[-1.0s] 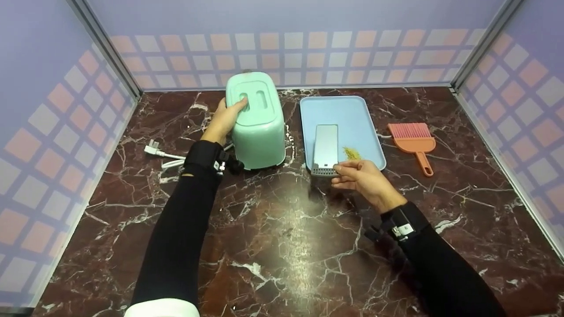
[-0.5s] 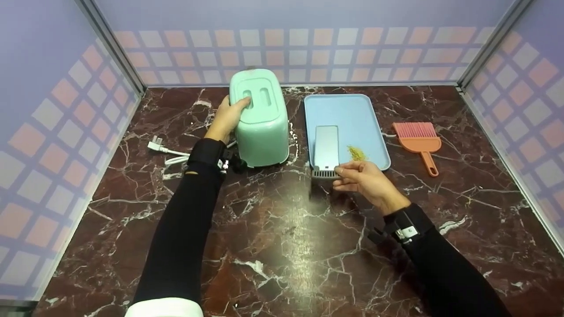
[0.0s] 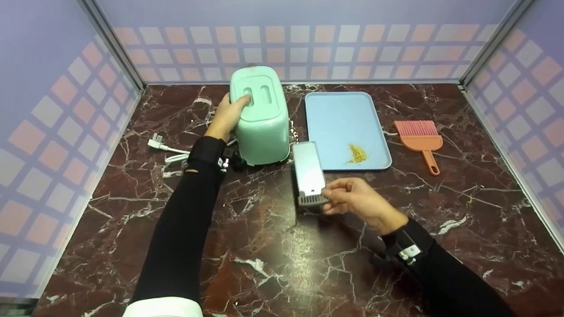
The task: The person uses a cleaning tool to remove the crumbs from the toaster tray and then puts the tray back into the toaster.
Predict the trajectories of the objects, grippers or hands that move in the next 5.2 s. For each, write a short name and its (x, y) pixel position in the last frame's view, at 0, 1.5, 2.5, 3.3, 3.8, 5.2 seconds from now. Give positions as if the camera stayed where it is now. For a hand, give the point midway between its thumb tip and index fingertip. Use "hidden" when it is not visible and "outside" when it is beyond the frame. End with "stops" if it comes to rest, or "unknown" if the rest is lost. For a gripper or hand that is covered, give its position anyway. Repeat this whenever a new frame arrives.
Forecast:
metal crumb tray with grey slotted handle: (308, 173) (271, 190) (269, 181) (267, 173) (266, 170) (268, 167)
right hand: (320, 191) (280, 205) (277, 189) (275, 174) (275, 166) (288, 147)

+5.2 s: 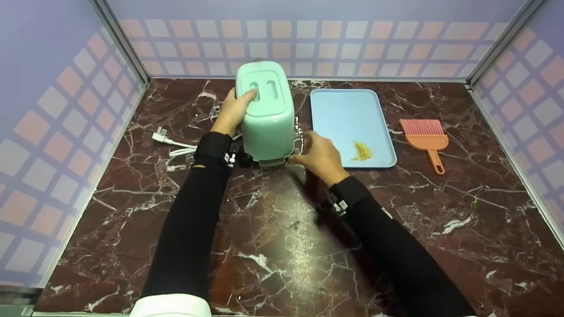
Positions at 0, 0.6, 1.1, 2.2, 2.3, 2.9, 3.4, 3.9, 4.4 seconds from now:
right hand: (293, 143) (284, 137) stops

